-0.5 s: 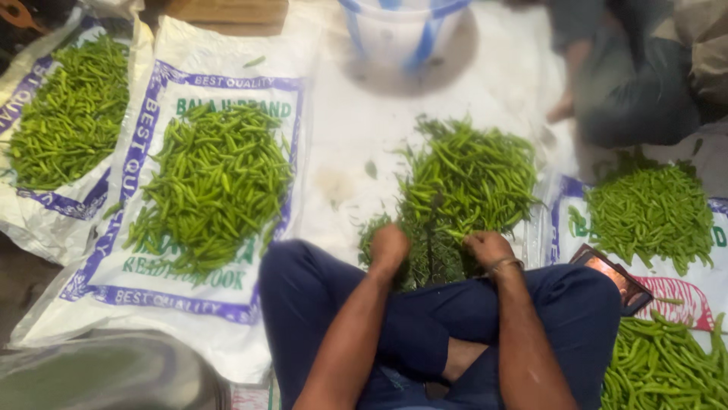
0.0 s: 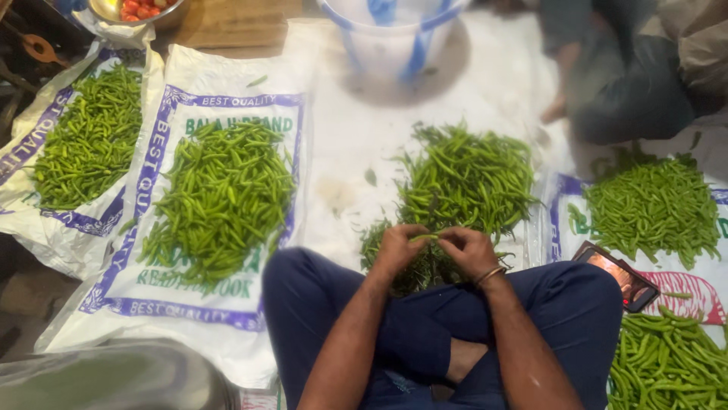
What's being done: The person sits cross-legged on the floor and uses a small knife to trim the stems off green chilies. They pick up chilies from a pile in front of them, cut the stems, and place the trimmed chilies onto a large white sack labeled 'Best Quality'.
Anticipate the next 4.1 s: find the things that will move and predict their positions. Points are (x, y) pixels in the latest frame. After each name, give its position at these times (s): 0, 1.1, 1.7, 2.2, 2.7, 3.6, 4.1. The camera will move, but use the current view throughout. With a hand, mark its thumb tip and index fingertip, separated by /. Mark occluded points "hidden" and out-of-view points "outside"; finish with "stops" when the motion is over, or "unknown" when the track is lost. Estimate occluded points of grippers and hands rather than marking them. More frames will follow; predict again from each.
green chili: hidden (499, 216) (445, 249) (445, 243) (436, 241) hidden hidden
green chili: hidden hidden hidden hidden hidden (476, 227) (443, 237)
left hand: (427, 239)/(426, 231) (390, 215)/(393, 218) (408, 224)/(409, 233) (421, 238)/(417, 239) (436, 246)/(433, 234) (409, 220)/(409, 218) (437, 233)/(434, 226)
right hand: (440, 243)/(440, 234) (496, 214)/(504, 218) (457, 258)/(453, 252) (463, 243)/(464, 243) (451, 243)/(448, 239) (472, 230)/(479, 226) (447, 246)/(454, 242)

